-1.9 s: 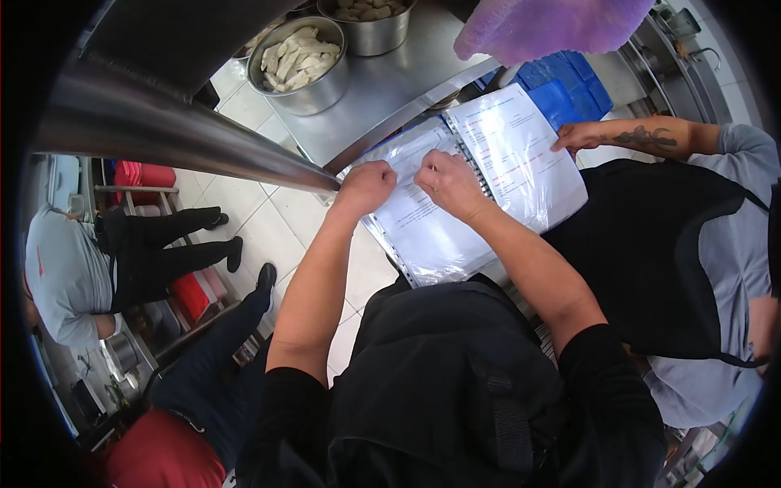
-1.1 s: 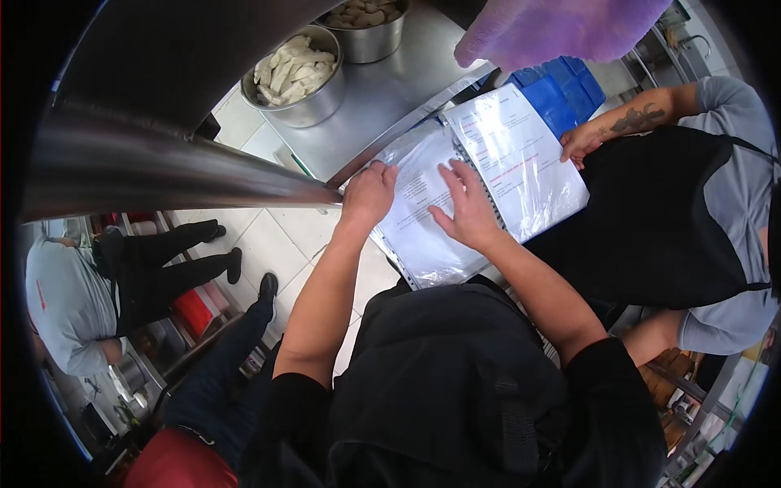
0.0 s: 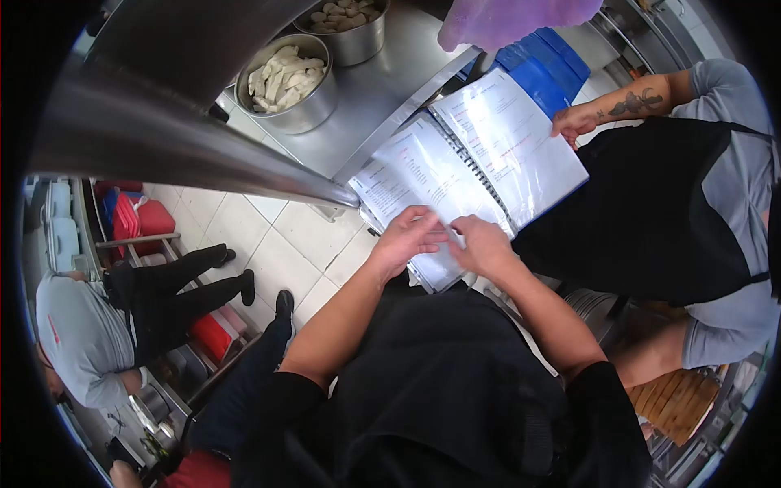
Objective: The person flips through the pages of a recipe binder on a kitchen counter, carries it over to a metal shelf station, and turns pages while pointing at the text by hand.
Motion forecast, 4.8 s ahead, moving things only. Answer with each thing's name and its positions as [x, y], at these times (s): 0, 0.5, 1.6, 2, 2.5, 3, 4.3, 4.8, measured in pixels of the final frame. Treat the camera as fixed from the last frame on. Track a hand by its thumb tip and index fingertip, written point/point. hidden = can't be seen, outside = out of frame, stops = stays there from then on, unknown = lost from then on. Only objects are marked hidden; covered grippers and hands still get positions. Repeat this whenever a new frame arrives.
left hand: [432, 214]/[435, 212] [398, 256]/[395, 258] [416, 241]/[412, 213] [403, 251]/[408, 213] [413, 235]/[414, 202] [423, 214]/[435, 174] stops
right hand: [450, 246]/[459, 226] [551, 155]/[557, 144] [541, 153]/[545, 147] [529, 166]/[544, 157] [496, 197]/[520, 194] [493, 201]/[516, 196] [495, 202]/[509, 177] [496, 201]/[516, 179]

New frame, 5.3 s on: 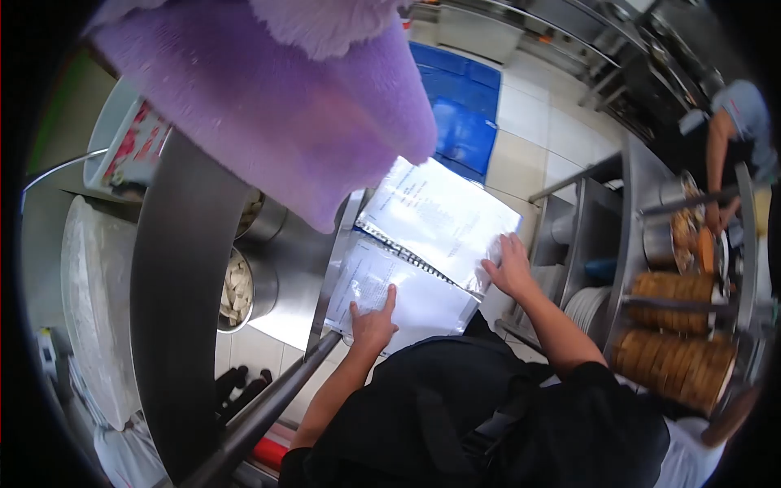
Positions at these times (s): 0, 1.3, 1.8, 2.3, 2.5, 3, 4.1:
left hand: [395, 328]/[391, 288] [412, 347]/[372, 352] [431, 352]/[401, 376] [446, 336]/[415, 356] [444, 337]/[416, 350] [477, 310]/[465, 284] [452, 347]/[437, 335]
right hand: [486, 264]/[504, 236] [491, 227]/[499, 184] [485, 212]/[477, 173] [476, 221]/[470, 180] [476, 220]/[468, 183] [476, 221]/[466, 186] [476, 220]/[465, 189]

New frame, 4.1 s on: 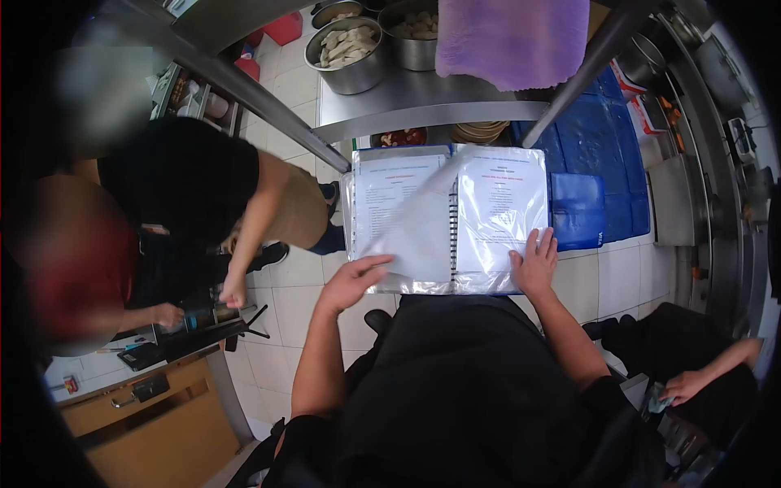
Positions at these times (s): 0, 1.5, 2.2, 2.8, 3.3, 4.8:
left hand: [385, 273]/[390, 256] [360, 244]/[353, 252] [363, 246]/[355, 251] [363, 247]/[355, 251] [363, 247]/[355, 251] [362, 229]/[364, 239]
right hand: [513, 255]/[537, 231] [512, 269]/[550, 247] [511, 267]/[546, 246] [511, 268]/[545, 241] [537, 243]/[537, 243] [505, 264]/[527, 254]

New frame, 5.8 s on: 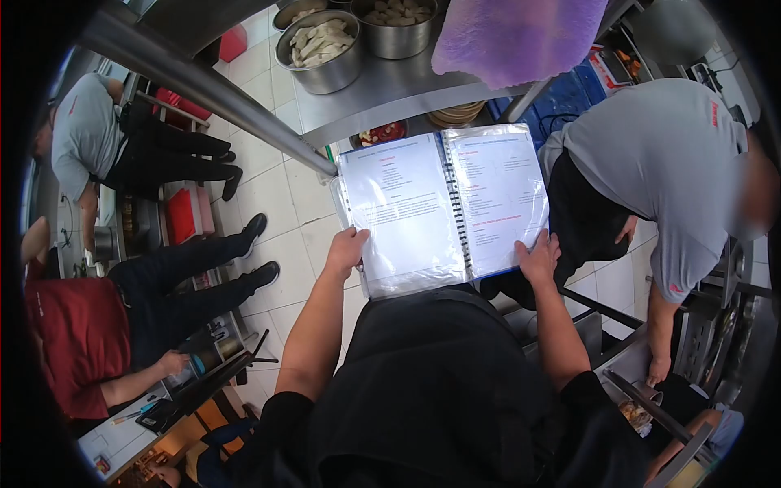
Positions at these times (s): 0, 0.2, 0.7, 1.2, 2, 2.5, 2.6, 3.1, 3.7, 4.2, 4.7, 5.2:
left hand: [366, 231]/[367, 240] [366, 232]/[368, 238] [365, 231]/[367, 239] [366, 227]/[371, 233] [362, 223]/[370, 234] [356, 220]/[368, 234] [350, 217]/[366, 233] [353, 215]/[368, 231] [365, 223]/[368, 234] stops
right hand: [518, 246]/[547, 230] [519, 246]/[545, 227] [521, 238]/[538, 224] [444, 269]/[444, 245] [513, 253]/[546, 244] [510, 249]/[525, 228] [500, 250]/[509, 228] [492, 246]/[515, 228] [522, 247]/[553, 239] [517, 247]/[548, 236] [507, 240]/[542, 231] [522, 233]/[550, 227]

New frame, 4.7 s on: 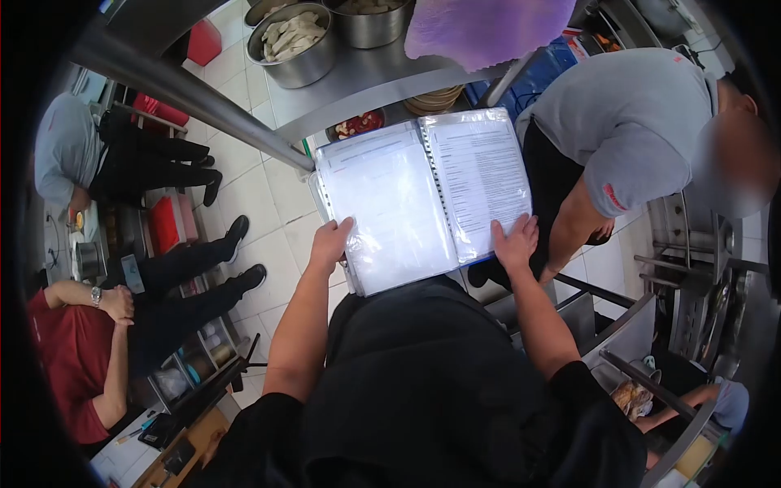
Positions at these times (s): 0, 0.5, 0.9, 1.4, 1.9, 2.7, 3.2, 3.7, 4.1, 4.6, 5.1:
left hand: [349, 219]/[350, 232] [350, 220]/[348, 231] [355, 221]/[346, 228] [367, 218]/[341, 206] [368, 213]/[371, 210] [362, 210]/[355, 207] [340, 215]/[340, 212] [346, 212]/[344, 210] [349, 213]/[350, 208] [349, 214]/[347, 212] [358, 214]/[363, 209]
right hand: [492, 225]/[527, 214] [507, 217]/[535, 210] [500, 214]/[523, 208] [466, 231]/[475, 218] [467, 229]/[497, 203] [508, 172]/[505, 180] [501, 180]/[501, 184] [460, 179]/[445, 185] [483, 179]/[478, 195] [505, 180]/[493, 188] [469, 217]/[489, 187]

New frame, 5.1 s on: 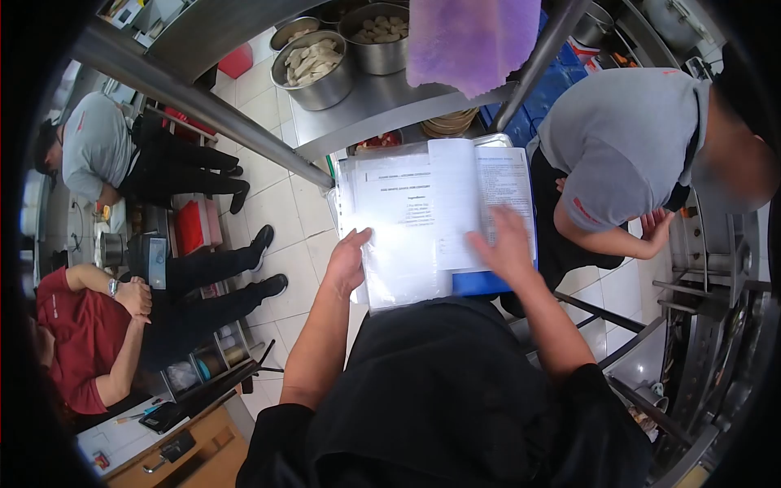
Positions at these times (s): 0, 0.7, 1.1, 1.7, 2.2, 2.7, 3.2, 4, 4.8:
left hand: [369, 229]/[375, 225] [419, 219]/[434, 219] [403, 223]/[413, 221] [398, 224]/[409, 222] [411, 227]/[425, 225] [397, 225]/[399, 224] [398, 225]/[402, 223] [399, 224]/[404, 223] [406, 227]/[412, 224]
right hand: [472, 236]/[494, 208] [447, 243]/[463, 204] [523, 212]/[523, 208] [459, 245]/[477, 227] [431, 251]/[446, 227] [530, 214]/[520, 217] [515, 229]/[515, 236] [528, 222]/[548, 212] [488, 230]/[511, 195]

